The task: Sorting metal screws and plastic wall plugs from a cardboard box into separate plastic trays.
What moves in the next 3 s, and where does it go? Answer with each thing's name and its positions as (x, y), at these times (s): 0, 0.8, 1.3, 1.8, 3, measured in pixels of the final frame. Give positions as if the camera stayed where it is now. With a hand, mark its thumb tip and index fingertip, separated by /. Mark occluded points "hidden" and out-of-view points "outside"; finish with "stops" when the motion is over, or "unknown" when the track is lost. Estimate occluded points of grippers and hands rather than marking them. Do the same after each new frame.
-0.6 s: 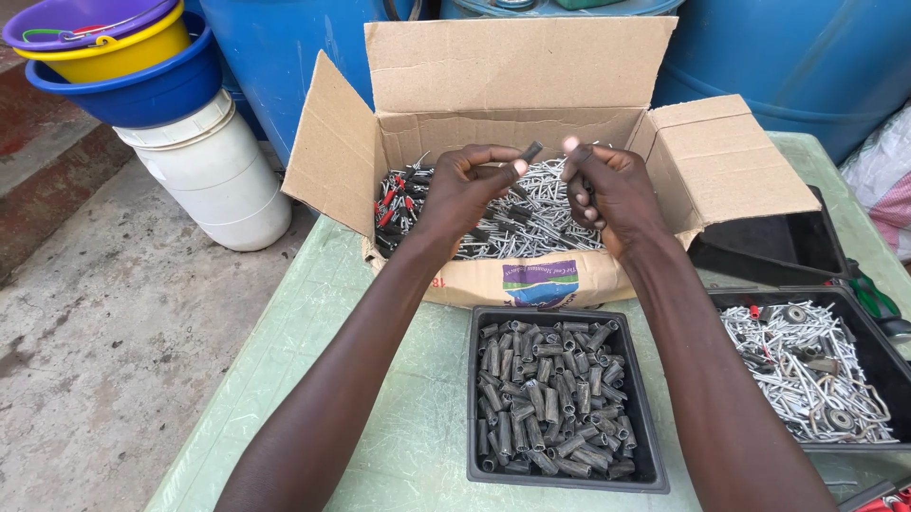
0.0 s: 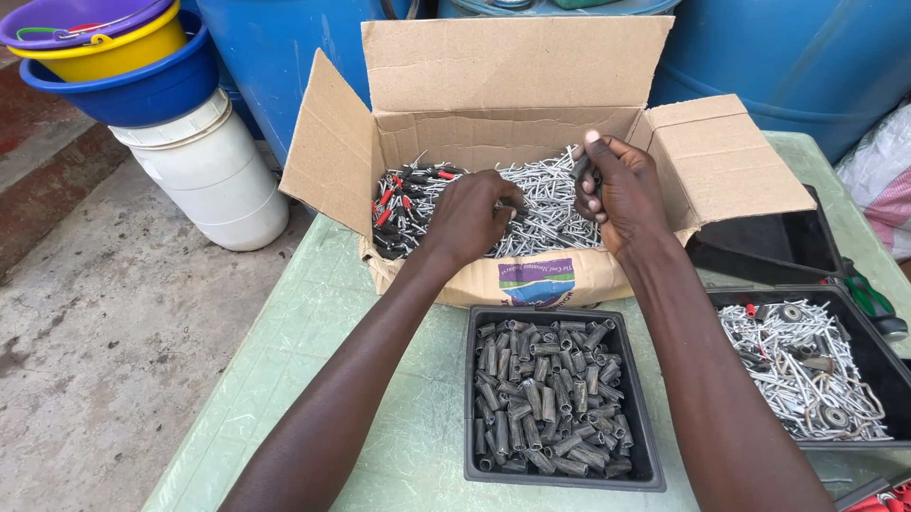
dark grey plastic wall plug: (522, 197) (529, 172) (517, 169) (568, 163) hidden
handful of dark grey wall plugs: (588, 176) (583, 200) (621, 163) (588, 201) (593, 192)
left hand: (507, 215)/(521, 210) (525, 185)/(534, 168) (513, 181)/(524, 164) (523, 195)/(535, 178) (522, 218)/(534, 206)
right hand: (585, 136)/(570, 154) (548, 157)/(549, 163) (590, 138)/(593, 127) (561, 149)/(560, 165) (571, 144)/(578, 144)

